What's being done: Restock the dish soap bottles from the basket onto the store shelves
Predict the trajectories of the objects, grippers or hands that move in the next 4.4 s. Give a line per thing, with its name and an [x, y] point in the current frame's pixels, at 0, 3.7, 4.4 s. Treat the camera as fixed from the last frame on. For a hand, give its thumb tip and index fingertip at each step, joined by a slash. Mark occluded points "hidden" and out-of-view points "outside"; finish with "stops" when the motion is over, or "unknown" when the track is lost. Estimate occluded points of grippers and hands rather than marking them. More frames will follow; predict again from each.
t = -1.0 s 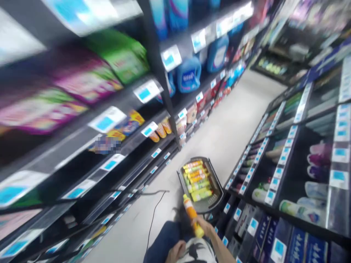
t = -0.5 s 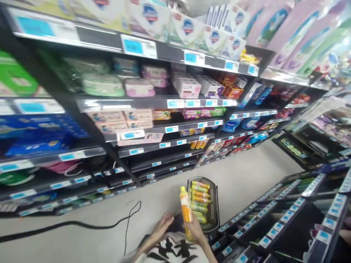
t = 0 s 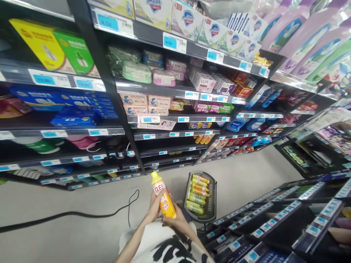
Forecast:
orange dish soap bottle with yellow cap: [163, 197] [160, 210] [159, 208]
right hand: [162, 221]/[164, 207] [159, 230]/[156, 227] [157, 222]/[157, 216]

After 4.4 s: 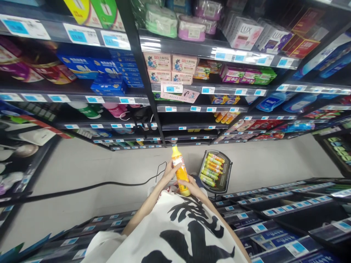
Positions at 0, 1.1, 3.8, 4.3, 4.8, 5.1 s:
left hand: [181, 163]/[180, 161] [183, 166]/[181, 159] [169, 156]/[180, 168] unknown
right hand: [179, 181]/[179, 177] [180, 181]/[182, 176] [186, 170]/[174, 180] [186, 171]/[174, 184] [180, 181]/[176, 184] [179, 186]/[181, 177]

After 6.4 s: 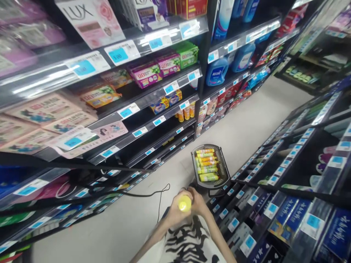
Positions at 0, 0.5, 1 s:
orange dish soap bottle with yellow cap: [185, 202] [170, 173] [161, 153]
left hand: [190, 210]/[191, 201] [177, 174]/[173, 169] [165, 153]/[157, 149]
right hand: [187, 204]/[186, 189] [201, 181]/[209, 173] [187, 209]/[191, 204]

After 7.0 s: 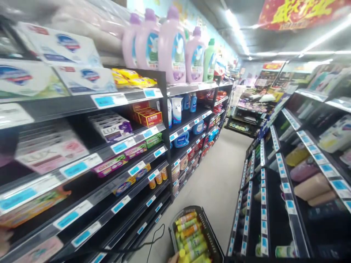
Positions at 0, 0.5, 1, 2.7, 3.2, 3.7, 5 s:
orange dish soap bottle with yellow cap: hidden [180, 257] outside outside outside outside outside

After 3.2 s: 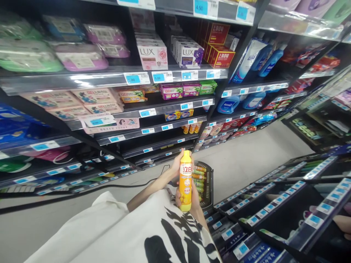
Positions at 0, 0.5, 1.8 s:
left hand: [184, 148]/[189, 157] [183, 147]/[189, 156] [189, 157]/[191, 156]

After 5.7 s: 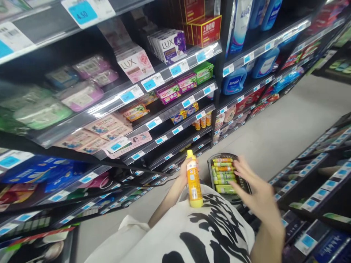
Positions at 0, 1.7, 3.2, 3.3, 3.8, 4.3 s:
orange dish soap bottle with yellow cap: [193, 180] [195, 171] [203, 179] [204, 178] stops
left hand: [192, 158]/[194, 158] [190, 152]/[192, 153] [193, 152]/[196, 161] [195, 154]/[194, 164] [197, 156]/[200, 152] [192, 160]/[200, 153]

